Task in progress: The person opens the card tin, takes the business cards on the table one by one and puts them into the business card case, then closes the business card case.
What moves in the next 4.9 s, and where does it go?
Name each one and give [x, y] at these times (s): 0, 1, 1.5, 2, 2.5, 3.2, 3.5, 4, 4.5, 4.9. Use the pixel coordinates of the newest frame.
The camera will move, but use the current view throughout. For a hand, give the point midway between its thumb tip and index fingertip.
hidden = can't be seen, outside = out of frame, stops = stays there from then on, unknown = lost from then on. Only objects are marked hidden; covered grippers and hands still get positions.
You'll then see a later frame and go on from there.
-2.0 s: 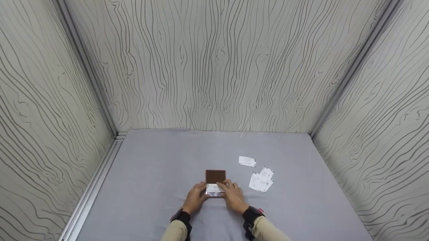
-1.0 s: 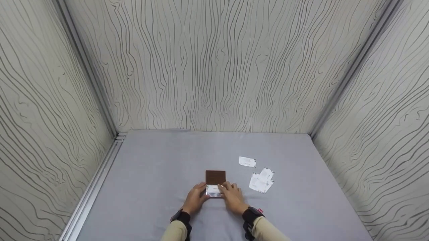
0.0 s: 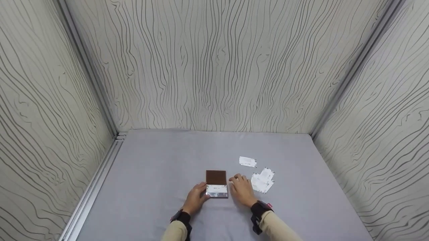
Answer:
white business card: [267, 175] [269, 177] [271, 181] [271, 183] [270, 185] [269, 185] [268, 183] [262, 180] [250, 180] [242, 181]
right hand: [235, 188] [263, 188] [268, 192] [276, 192] [277, 196] [278, 196] [278, 193] [273, 187] [261, 184] [253, 185]

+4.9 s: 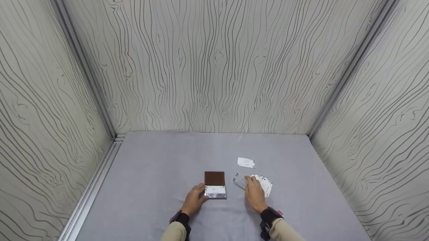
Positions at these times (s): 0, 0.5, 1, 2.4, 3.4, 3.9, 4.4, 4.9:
white business card: [240, 181] [232, 181] [222, 182] [214, 188] stops
right hand: [251, 186] [242, 185] [234, 187] [224, 191] [223, 193] stops

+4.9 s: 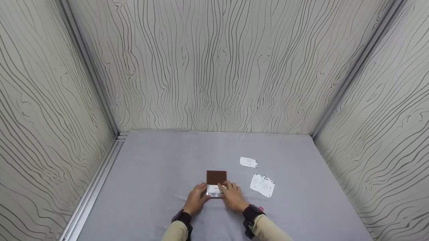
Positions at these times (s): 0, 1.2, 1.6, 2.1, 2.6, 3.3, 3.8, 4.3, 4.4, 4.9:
white business card: [267, 189] [269, 184] [268, 185] [267, 185] [265, 184] [257, 180] [239, 180] [226, 180] [223, 181] [216, 184]
right hand: [225, 194] [270, 194] [273, 194] [274, 196] [273, 194] [266, 185] [250, 185] [237, 185] [235, 185] [227, 187]

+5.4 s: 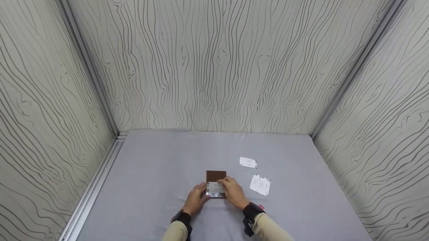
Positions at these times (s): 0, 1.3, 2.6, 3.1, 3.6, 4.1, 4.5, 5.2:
white business card: [264, 186] [264, 186] [266, 184] [264, 183] [263, 183] [263, 184] [262, 183] [258, 179]
right hand: [225, 189] [223, 194] [252, 188] [265, 189] [267, 191] [270, 195] [269, 193] [267, 187]

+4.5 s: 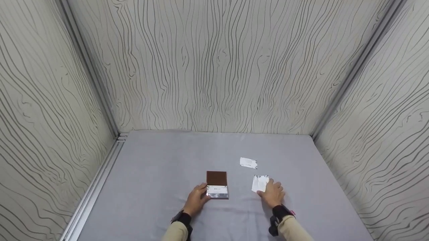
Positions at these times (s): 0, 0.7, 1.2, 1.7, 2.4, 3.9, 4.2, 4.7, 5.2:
white business card: [263, 183] [258, 179] [243, 181] [228, 181] [216, 186] [215, 186] [215, 187] stops
right hand: [269, 193] [267, 187] [254, 184] [240, 185] [225, 187] [227, 188] [226, 190] [225, 193] [228, 191]

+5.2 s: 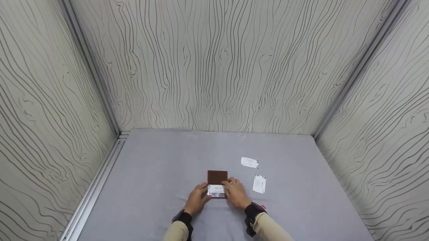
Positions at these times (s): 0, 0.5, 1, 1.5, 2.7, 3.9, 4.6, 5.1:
white business card: [259, 184] [260, 181] [259, 182] [258, 182] [233, 177] [216, 187] stops
right hand: [229, 190] [253, 188] [264, 191] [265, 194] [245, 182] [226, 187] [224, 191] [224, 194]

